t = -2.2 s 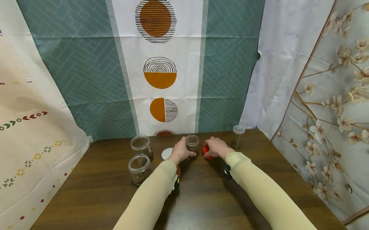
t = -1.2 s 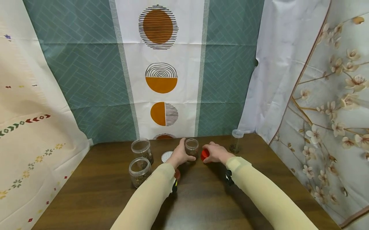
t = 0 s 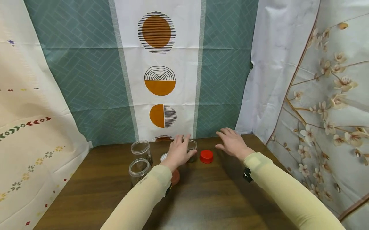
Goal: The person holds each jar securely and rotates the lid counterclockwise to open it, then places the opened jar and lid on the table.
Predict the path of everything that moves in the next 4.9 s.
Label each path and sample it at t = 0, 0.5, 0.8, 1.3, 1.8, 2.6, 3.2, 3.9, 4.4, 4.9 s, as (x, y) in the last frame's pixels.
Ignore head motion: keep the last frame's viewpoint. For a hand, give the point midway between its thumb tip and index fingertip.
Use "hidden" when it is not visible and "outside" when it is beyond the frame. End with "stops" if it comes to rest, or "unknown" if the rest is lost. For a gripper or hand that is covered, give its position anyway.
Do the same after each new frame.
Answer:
tall narrow clear jar: (232, 144) (232, 144) (232, 144) (232, 144) (232, 146) (228, 151) (218, 156) (200, 159) (188, 158) (184, 158)
small clear lid: hidden hidden hidden hidden hidden (233, 140) (226, 145) (210, 149) (202, 151) (198, 152)
left hand: (192, 142) (196, 142) (198, 143) (200, 144) unknown
right hand: (215, 140) (222, 135) (224, 135) (225, 136) (226, 136) (227, 141) (220, 145) (204, 149) (195, 152) (191, 152)

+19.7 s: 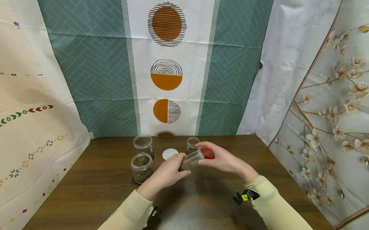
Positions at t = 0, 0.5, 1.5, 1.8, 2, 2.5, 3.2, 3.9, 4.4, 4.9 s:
tall narrow clear jar: (191, 160) (191, 161) (191, 162) (191, 162) (191, 162) (191, 162) (191, 163) (191, 159) (191, 155) (195, 154)
small clear lid: (201, 155) (202, 157) (201, 157) (202, 157) (202, 157) (203, 158) (202, 157) (211, 152) (214, 154) (215, 156)
left hand: (187, 167) (187, 167) (187, 168) (188, 169) (188, 170) (187, 170) (187, 170) (187, 164) (187, 161) (193, 161)
right hand: (196, 154) (196, 155) (197, 158) (198, 158) (198, 159) (197, 153) (197, 157) (206, 153) (208, 157) (209, 159)

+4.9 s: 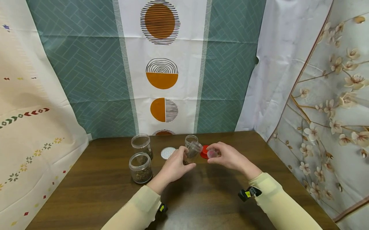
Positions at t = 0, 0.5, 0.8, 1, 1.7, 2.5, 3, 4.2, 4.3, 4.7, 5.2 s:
tall narrow clear jar: (192, 152) (193, 151) (193, 151) (193, 151) (195, 155) (196, 159) stops
small clear lid: (212, 153) (212, 154) (212, 155) (212, 156) (213, 160) (213, 162) (212, 164) (211, 167) stops
left hand: (190, 159) (192, 158) (192, 158) (192, 157) (193, 160) (195, 165) stops
right hand: (206, 157) (206, 157) (206, 158) (206, 159) (207, 162) (207, 166) (208, 168) (206, 170) stops

